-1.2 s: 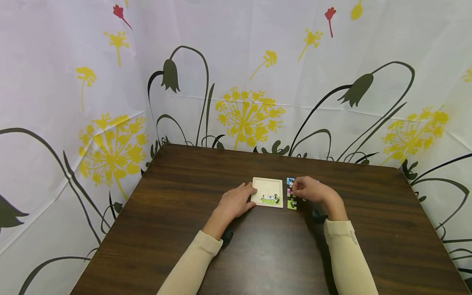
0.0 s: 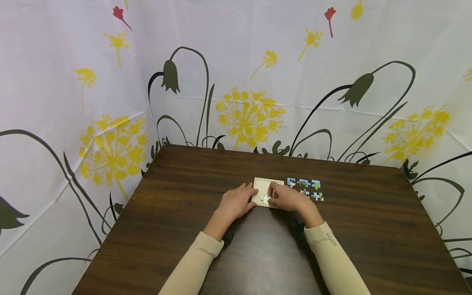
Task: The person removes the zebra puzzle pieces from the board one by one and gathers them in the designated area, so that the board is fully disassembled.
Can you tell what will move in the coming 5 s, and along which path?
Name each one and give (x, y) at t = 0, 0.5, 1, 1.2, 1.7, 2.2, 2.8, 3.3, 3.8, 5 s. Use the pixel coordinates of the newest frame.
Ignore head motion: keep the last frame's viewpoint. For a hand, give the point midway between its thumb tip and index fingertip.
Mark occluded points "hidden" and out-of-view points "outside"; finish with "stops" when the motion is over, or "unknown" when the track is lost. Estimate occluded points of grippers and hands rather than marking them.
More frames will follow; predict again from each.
zebra legs and grass edge puzzle piece: (265, 199) (275, 197) (304, 202) (308, 205) stops
zebra-striped corner puzzle piece: (277, 200) (277, 200) (277, 200) (277, 200) (277, 200) (277, 200) (275, 200) (275, 199) (282, 199) (320, 207)
right hand: (260, 197) (270, 193) (296, 199) (299, 200) (298, 199) (281, 194) (265, 197) (267, 194) (275, 193) (311, 200)

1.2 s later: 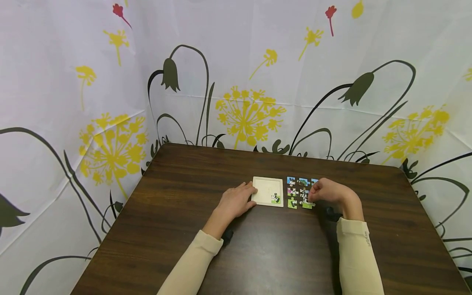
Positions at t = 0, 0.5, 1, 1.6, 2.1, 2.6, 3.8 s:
zebra-striped corner puzzle piece: (276, 198) (276, 198) (276, 198) (274, 199) (275, 198) (282, 198) (319, 206)
right hand: (299, 199) (298, 198) (281, 193) (265, 196) (266, 193) (275, 192) (310, 199)

